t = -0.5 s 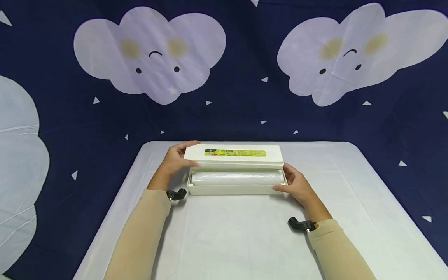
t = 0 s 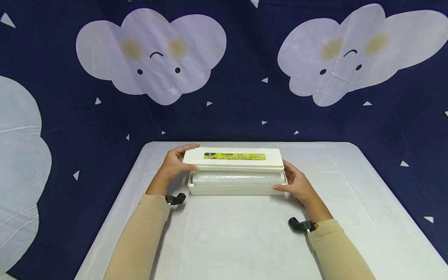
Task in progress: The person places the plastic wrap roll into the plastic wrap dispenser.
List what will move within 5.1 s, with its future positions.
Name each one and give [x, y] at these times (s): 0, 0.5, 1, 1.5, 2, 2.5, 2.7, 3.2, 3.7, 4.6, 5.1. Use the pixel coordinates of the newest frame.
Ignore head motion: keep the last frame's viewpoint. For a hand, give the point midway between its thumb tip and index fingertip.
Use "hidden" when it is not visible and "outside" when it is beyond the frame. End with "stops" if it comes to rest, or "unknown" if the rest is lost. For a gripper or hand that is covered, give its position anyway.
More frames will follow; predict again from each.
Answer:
white plastic wrap dispenser: [236, 168] [237, 170] [238, 171] [238, 172] [238, 175] stops
left hand: [198, 157] [198, 161] [200, 163] [201, 164] [202, 169] [202, 172] stops

